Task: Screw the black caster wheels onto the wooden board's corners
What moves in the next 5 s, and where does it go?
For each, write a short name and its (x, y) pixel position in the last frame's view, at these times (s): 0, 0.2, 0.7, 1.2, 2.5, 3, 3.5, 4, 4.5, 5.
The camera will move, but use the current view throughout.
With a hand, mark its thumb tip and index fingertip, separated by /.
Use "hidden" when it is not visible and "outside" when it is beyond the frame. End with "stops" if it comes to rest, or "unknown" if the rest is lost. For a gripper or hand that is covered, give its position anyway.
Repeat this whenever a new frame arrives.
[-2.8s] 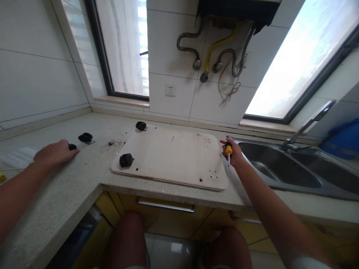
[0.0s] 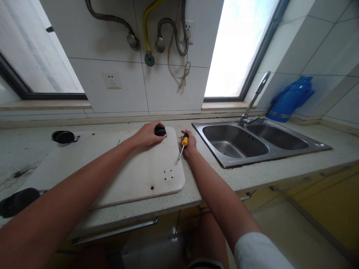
yellow and black screwdriver: (185, 143) (185, 142) (187, 142) (189, 141) (182, 131) (178, 127) (178, 127) (180, 127) (188, 105) (174, 104)
small metal screw: hidden hidden hidden hidden (150, 131) (149, 128) (150, 128) (153, 130) (167, 124) (168, 128)
left hand: (164, 138)/(164, 129) (166, 140)/(163, 126) (4, 119)/(7, 123) (28, 173)/(9, 178) (152, 124)/(150, 119) (150, 128)/(145, 122) (151, 129)/(147, 123) (155, 131)/(151, 127) (160, 138)/(157, 125) (167, 138)/(160, 125)
right hand: (185, 129)/(182, 131) (186, 129)/(182, 131) (187, 129)/(183, 131) (187, 129)/(184, 131) (193, 120)/(188, 126) (190, 118)/(188, 125) (189, 119)/(191, 124) (193, 119)/(197, 117) (200, 81)/(205, 79) (170, 85)/(173, 80)

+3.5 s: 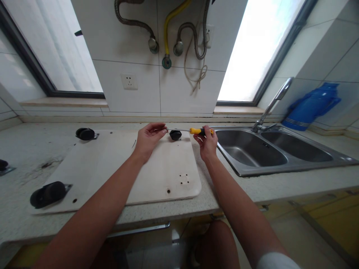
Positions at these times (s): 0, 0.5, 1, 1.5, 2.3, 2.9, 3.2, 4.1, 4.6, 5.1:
yellow and black screwdriver: (193, 131) (197, 131) (209, 109) (194, 108) (190, 114) (188, 115) (184, 116) stops
small metal screw: (167, 130) (170, 133) (185, 127) (187, 131) (183, 137) stops
left hand: (169, 131)/(164, 126) (173, 134)/(168, 129) (176, 141)/(173, 127) (181, 141)/(175, 127) (176, 140)/(175, 131) stops
right hand: (206, 123)/(206, 128) (212, 123)/(214, 122) (226, 86)/(229, 85) (194, 89)/(196, 84) (189, 94)/(191, 88) (185, 96)/(187, 89) (183, 97)/(180, 92) (181, 100)/(178, 94) (179, 100)/(176, 92) (179, 101)/(174, 91)

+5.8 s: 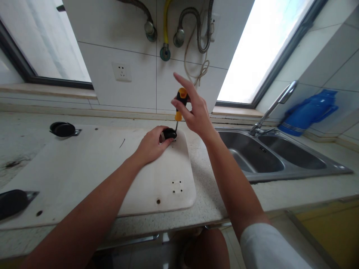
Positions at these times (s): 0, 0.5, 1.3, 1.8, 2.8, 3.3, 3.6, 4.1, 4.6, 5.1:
yellow and black screwdriver: (179, 114) (179, 116) (180, 117) (204, 128) (196, 142) (196, 142) (197, 142) (198, 140) (201, 137) (190, 142)
small metal screw: hidden hidden hidden hidden hidden hidden hidden hidden (122, 106) (161, 124)
right hand: (174, 100)/(171, 82) (173, 98)/(173, 84) (173, 102)/(173, 83) (207, 127)/(221, 135) (198, 140)/(209, 145) (199, 140)/(209, 145) (200, 140)/(210, 145) (202, 139)/(211, 145) (206, 140)/(213, 144) (196, 144)/(201, 146)

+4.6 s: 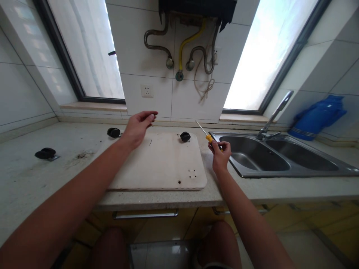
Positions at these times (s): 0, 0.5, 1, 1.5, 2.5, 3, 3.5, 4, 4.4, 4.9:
yellow and black screwdriver: (209, 138) (201, 142) (200, 143) (200, 144) (199, 144) (199, 144) (201, 143) (214, 116) (203, 120) (198, 124)
small metal screw: (155, 117) (180, 128) (178, 129) (176, 130) (177, 132) (177, 132) (178, 132) (190, 133) (196, 137) (191, 139)
left hand: (156, 116)/(156, 114) (182, 131)/(178, 129) (179, 130)/(176, 129) (179, 130)/(176, 129) (180, 131)/(176, 130) (179, 131)/(176, 130) (180, 133)/(178, 128) (182, 140)/(185, 133) (182, 141)/(185, 137) (182, 141)/(185, 137)
right hand: (213, 140)/(220, 144) (206, 142)/(210, 144) (205, 143)/(210, 145) (205, 144)/(209, 145) (204, 144)/(209, 145) (204, 143)/(209, 144) (207, 142)/(215, 143) (225, 97)/(231, 101) (201, 104)/(204, 101) (196, 110)/(196, 106)

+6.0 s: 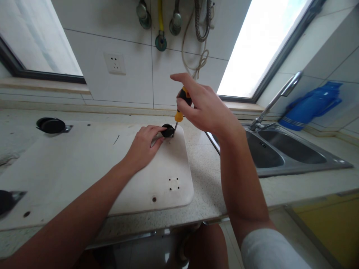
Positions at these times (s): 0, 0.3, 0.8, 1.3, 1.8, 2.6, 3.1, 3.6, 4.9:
right hand: (173, 99)/(169, 86) (175, 102)/(173, 87) (175, 101)/(176, 85) (173, 103)/(173, 83) (174, 93)/(186, 89) (184, 85)/(190, 92) (182, 90)/(190, 95) (185, 95)/(188, 98) (183, 91)/(183, 87)

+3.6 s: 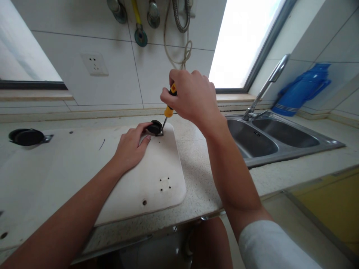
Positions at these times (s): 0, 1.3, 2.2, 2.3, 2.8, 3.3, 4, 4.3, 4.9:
right hand: (165, 89)/(170, 92) (162, 86)/(163, 82) (166, 82)/(170, 88) (168, 81)/(172, 87) (171, 82)/(175, 88) (173, 81)/(177, 87) (159, 90)/(160, 84) (159, 94)/(159, 87) (151, 94)/(158, 87)

